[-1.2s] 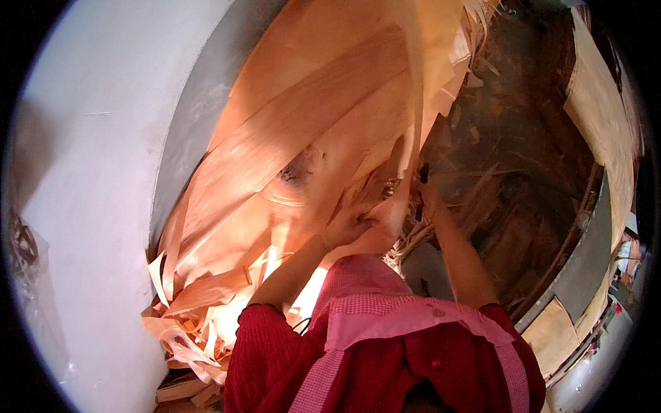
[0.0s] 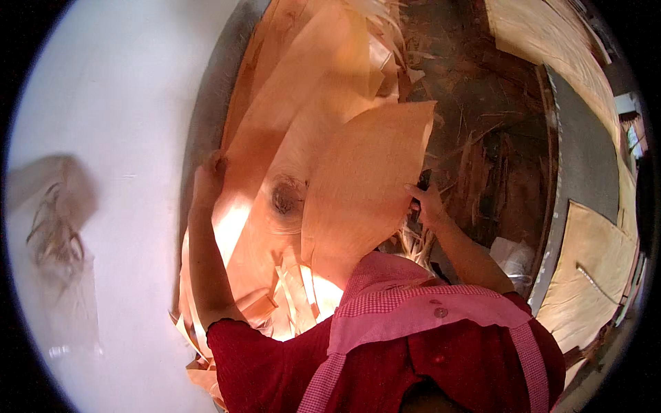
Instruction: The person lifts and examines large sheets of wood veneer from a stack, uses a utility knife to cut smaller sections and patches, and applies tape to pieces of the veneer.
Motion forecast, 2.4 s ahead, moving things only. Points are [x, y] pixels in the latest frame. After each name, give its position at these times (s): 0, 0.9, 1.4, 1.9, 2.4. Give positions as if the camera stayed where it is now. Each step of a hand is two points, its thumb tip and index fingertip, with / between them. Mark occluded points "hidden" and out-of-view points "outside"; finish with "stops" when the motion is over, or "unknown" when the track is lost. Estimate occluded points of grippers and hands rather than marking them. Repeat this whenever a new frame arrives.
dark utility knife: [421, 188] [513, 328] hidden hidden hidden
wide orange veneer piece: [367, 186] [540, 323] hidden hidden hidden
long orange veneer sheet: [266, 129] [476, 387] outside outside outside
left hand: [224, 162]/[225, 153] [501, 360]/[519, 346] [393, 409]/[391, 394] outside outside
right hand: [409, 187]/[413, 179] [502, 335]/[513, 315] [530, 408]/[533, 393] [514, 398]/[519, 389] [398, 380]/[395, 384]

